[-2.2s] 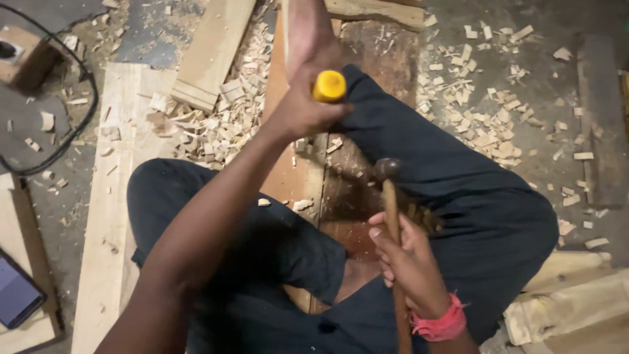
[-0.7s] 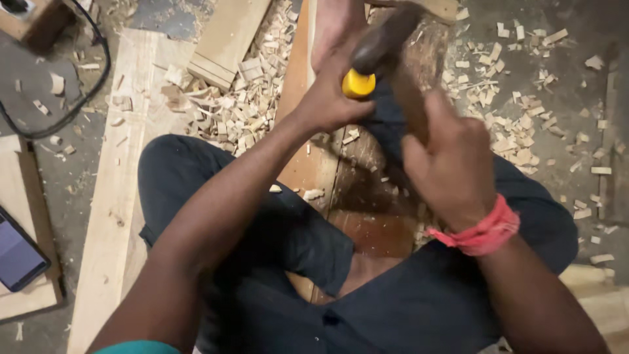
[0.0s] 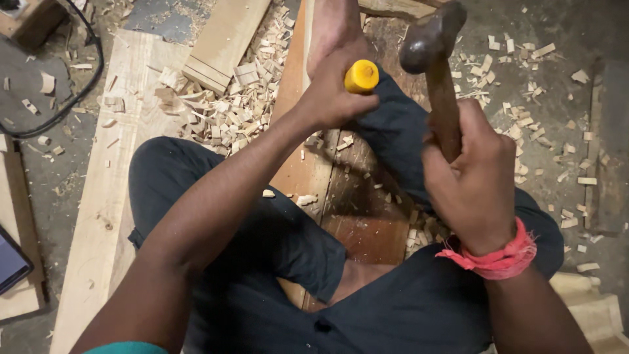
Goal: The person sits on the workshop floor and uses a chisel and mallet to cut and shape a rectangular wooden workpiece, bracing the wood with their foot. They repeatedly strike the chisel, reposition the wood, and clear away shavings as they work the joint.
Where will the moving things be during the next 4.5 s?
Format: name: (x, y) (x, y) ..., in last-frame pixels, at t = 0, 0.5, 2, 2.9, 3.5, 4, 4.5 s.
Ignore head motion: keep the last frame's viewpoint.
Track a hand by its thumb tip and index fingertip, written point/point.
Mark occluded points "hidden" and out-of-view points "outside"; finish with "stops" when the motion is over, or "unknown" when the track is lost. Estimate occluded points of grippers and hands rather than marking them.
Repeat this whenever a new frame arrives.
yellow-handled chisel: (361, 78) (352, 87) (361, 93) (355, 93) (343, 95) (337, 97) (326, 105)
wooden-handled ball-peen hammer: (444, 110) (433, 104) (434, 170) (452, 132) (400, 126) (432, 126) (472, 168)
left hand: (372, 99)/(369, 66) (364, 108)/(366, 68) (369, 114)/(368, 84) (365, 115)/(361, 76) (351, 123)/(345, 108) (344, 120)/(335, 110) (334, 130)/(327, 120)
right hand: (436, 140)/(444, 134) (419, 132)/(426, 110) (404, 182)/(409, 177) (418, 147)/(424, 141) (387, 141)/(397, 127) (376, 125)/(393, 103) (460, 121)/(497, 97)

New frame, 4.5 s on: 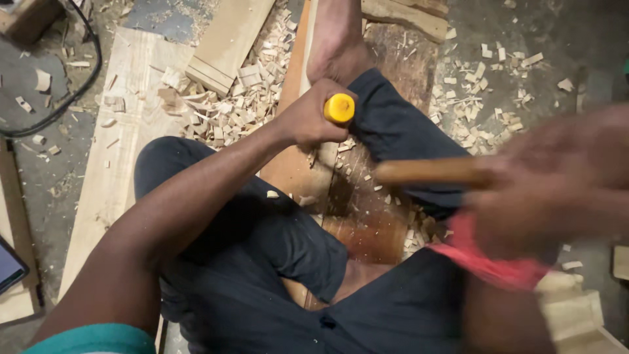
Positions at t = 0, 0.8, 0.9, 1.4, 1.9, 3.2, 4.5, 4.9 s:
yellow-handled chisel: (338, 109) (328, 162) (331, 187) (246, 138) (231, 120) (232, 123) (292, 96) (340, 100)
wooden-handled ball-peen hammer: (482, 172) (381, 184) (385, 215) (365, 274) hidden (350, 229) (359, 258) (366, 263)
notched rectangular wooden workpiece: (310, 69) (310, 69) (310, 69) (310, 69) (312, 55) (296, 80) (338, 65) (338, 65)
left hand: (346, 133)/(339, 124) (341, 175)/(335, 158) (334, 203)/(330, 182) (263, 135)/(249, 128) (247, 119)/(225, 114) (246, 124)/(226, 119) (327, 108)/(316, 110) (358, 120)/(353, 112)
right hand: (480, 130)/(514, 109) (367, 195)/(377, 187) (376, 220)/(377, 209) (331, 193)/(352, 161) (314, 123)/(310, 128) (299, 152)/(310, 150) (350, 213)/(358, 194) (358, 232)/(363, 215)

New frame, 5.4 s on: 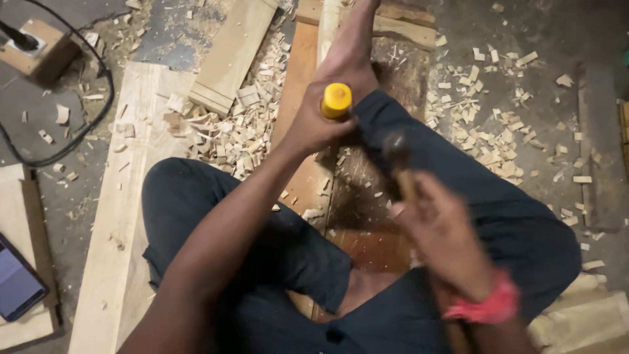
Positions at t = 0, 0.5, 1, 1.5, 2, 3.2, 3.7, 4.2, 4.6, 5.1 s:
yellow-handled chisel: (336, 101) (328, 140) (288, 86) (323, 104) (331, 101) (334, 127) (333, 124) (330, 127) (328, 129) (272, 102)
wooden-handled ball-peen hammer: (415, 205) (361, 141) (511, 211) (492, 223) (493, 164) (357, 129) (354, 126) (352, 141) (513, 110) (410, 174)
left hand: (355, 120)/(344, 114) (349, 143)/(344, 130) (332, 96)/(310, 77) (347, 120)/(343, 116) (353, 117)/(346, 113) (354, 135)/(347, 126) (354, 138)/(351, 125) (345, 149)/(342, 140) (345, 148)/(339, 142) (305, 102)/(294, 105)
right hand: (411, 203)/(413, 180) (380, 151)/(377, 137) (468, 214)/(472, 201) (459, 225)/(463, 212) (452, 180)/(461, 164) (381, 143)/(380, 111) (372, 138)/(379, 113) (381, 155)/(383, 124) (416, 110)/(424, 98) (384, 177)/(388, 166)

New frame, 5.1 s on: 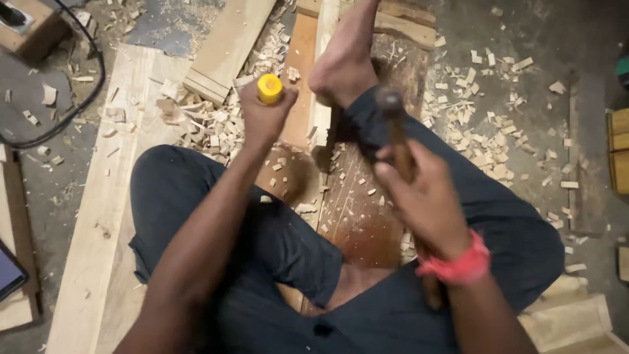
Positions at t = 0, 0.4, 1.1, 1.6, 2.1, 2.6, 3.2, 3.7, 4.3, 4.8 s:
yellow-handled chisel: (269, 89) (314, 96) (322, 90) (327, 94) (336, 95) (347, 96) (338, 101) (334, 108) (330, 129) (328, 124)
wooden-handled ball-peen hammer: (405, 167) (434, 211) (436, 213) (428, 210) (426, 202) (487, 155) (459, 97) (464, 103) (362, 134) (352, 141)
left hand: (303, 92)/(291, 94) (348, 107)/(333, 111) (350, 104)/(339, 107) (351, 105)/(342, 106) (359, 111)/(349, 107) (369, 112)/(361, 97) (354, 117)/(356, 95) (353, 123)/(346, 120) (349, 133)/(349, 124) (345, 136)/(345, 119)
right hand: (379, 169)/(384, 158) (409, 207)/(409, 198) (410, 212)/(410, 200) (403, 212)/(402, 199) (401, 203)/(399, 189) (450, 108)/(449, 124) (395, 135)/(396, 114) (394, 133)/(403, 106) (379, 158)/(380, 128) (375, 153)/(378, 135)

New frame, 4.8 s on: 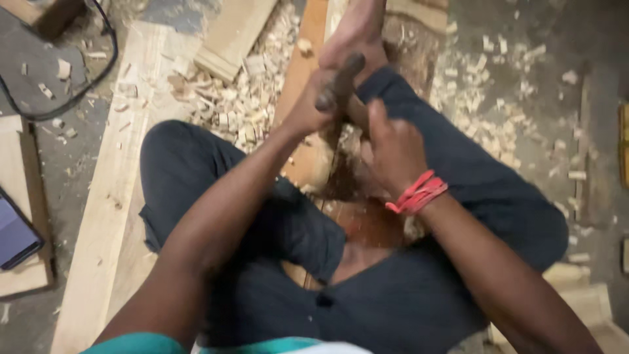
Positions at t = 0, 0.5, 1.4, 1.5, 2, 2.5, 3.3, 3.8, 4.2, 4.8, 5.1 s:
yellow-handled chisel: (335, 98) (332, 93) (332, 86) (332, 85) (276, 94) (336, 70) (338, 77) (335, 87) (336, 89) (336, 94) (338, 89)
wooden-handled ball-peen hammer: (359, 114) (366, 112) (465, 65) (430, 81) (386, 222) (391, 203) (372, 69) (362, 84) (360, 95) (362, 96) (435, 100)
left hand: (352, 110)/(352, 93) (354, 120)/(350, 110) (349, 106)/(345, 102) (346, 109)/(343, 104) (315, 109)/(308, 111) (358, 85)/(351, 84) (358, 84)/(357, 66) (360, 89)/(356, 70) (360, 87)/(355, 56) (357, 103)/(354, 92) (354, 109)/(350, 104)
right hand: (381, 126)/(384, 109) (390, 111)/(393, 93) (420, 77)/(426, 66) (395, 102)/(400, 88) (369, 214)/(370, 200) (378, 204)/(387, 186) (369, 93)/(377, 34) (358, 101)/(357, 38) (374, 112)/(382, 60) (371, 107)/(377, 53) (375, 100)/(384, 77)

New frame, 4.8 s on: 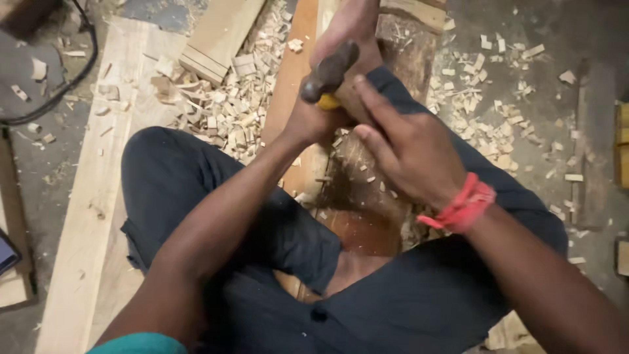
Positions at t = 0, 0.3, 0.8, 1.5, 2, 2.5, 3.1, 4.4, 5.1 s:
yellow-handled chisel: (328, 101) (331, 95) (327, 107) (282, 64) (318, 77) (319, 80) (332, 84) (332, 105) (326, 75)
wooden-handled ball-peen hammer: (356, 108) (434, 119) (372, 120) (403, 219) (397, 194) (407, 157) (373, 81) (371, 115) (360, 227)
left hand: (351, 111)/(348, 99) (348, 116)/(343, 111) (342, 125)/(339, 118) (324, 78)/(305, 87) (339, 95)/(330, 92) (342, 97)/(332, 93) (352, 100)/(348, 71) (354, 119)/(342, 107) (334, 96)/(338, 80)
right hand: (365, 121)/(372, 63) (370, 117)/(379, 93) (360, 140)/(375, 87) (392, 228)/(389, 210) (386, 208)/(384, 178) (396, 175)/(404, 134) (368, 103)/(377, 24) (366, 133)/(378, 80) (351, 222)/(355, 196)

